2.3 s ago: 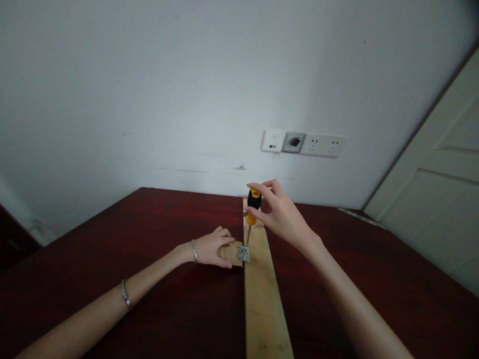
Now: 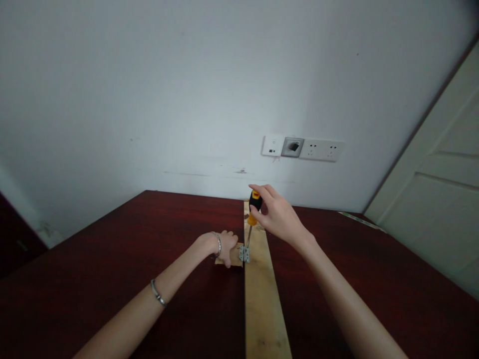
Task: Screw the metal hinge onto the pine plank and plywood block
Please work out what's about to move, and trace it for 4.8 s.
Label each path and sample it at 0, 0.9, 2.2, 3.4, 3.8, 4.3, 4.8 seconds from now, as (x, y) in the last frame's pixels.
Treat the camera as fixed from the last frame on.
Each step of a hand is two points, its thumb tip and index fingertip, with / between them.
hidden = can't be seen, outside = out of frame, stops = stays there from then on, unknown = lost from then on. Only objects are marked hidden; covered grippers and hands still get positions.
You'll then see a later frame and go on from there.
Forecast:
left hand: (228, 271)/(235, 248) (229, 266)/(237, 245) (227, 265)/(234, 244) (229, 264)/(235, 238) stops

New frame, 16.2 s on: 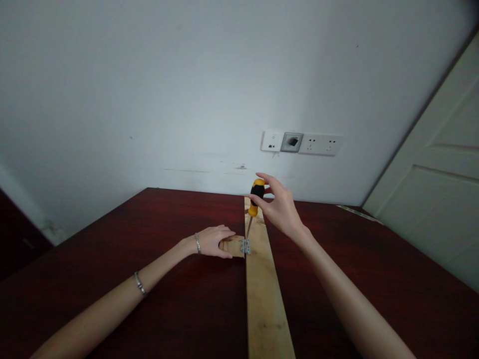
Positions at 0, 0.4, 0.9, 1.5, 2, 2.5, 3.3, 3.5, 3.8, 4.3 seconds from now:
yellow and black screwdriver: (255, 202) (261, 197) (269, 195) (276, 194) (277, 194) (277, 195) (272, 198) stops
left hand: (231, 259)/(237, 236) (230, 259)/(237, 234) (239, 239)/(242, 226) (248, 241)/(249, 240) (247, 242)/(245, 244) (248, 243)/(245, 243) (247, 244)/(247, 243) (247, 244)/(247, 244) (247, 245)/(247, 243) (247, 238)/(248, 236)
right hand: (252, 195)/(255, 175) (259, 191)/(264, 169) (268, 187)/(274, 164) (273, 185)/(279, 160) (275, 184)/(282, 160) (274, 185)/(280, 162) (269, 188)/(275, 164) stops

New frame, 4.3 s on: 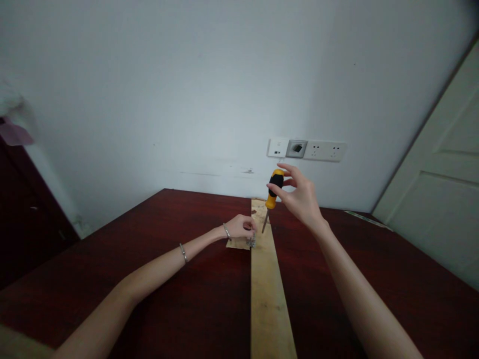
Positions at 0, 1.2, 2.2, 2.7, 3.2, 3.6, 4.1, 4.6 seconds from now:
yellow and black screwdriver: (273, 193) (273, 195) (276, 195) (274, 197) (272, 198) (269, 197) (262, 202) (262, 204)
small metal screw: (254, 234) hidden (163, 235) stops
left hand: (253, 234)/(254, 232) (166, 234)/(164, 238) (125, 243)/(128, 239) (180, 236)/(185, 229) (242, 210)/(244, 203) (251, 233)/(252, 226) (249, 254)/(253, 233) (248, 254)/(250, 238)
right hand: (270, 185)/(277, 165) (270, 186)/(276, 165) (272, 187)/(280, 164) (271, 190)/(280, 168) (269, 190)/(276, 171) (267, 191)/(273, 173) (261, 197)/(264, 178) (261, 199)/(263, 183)

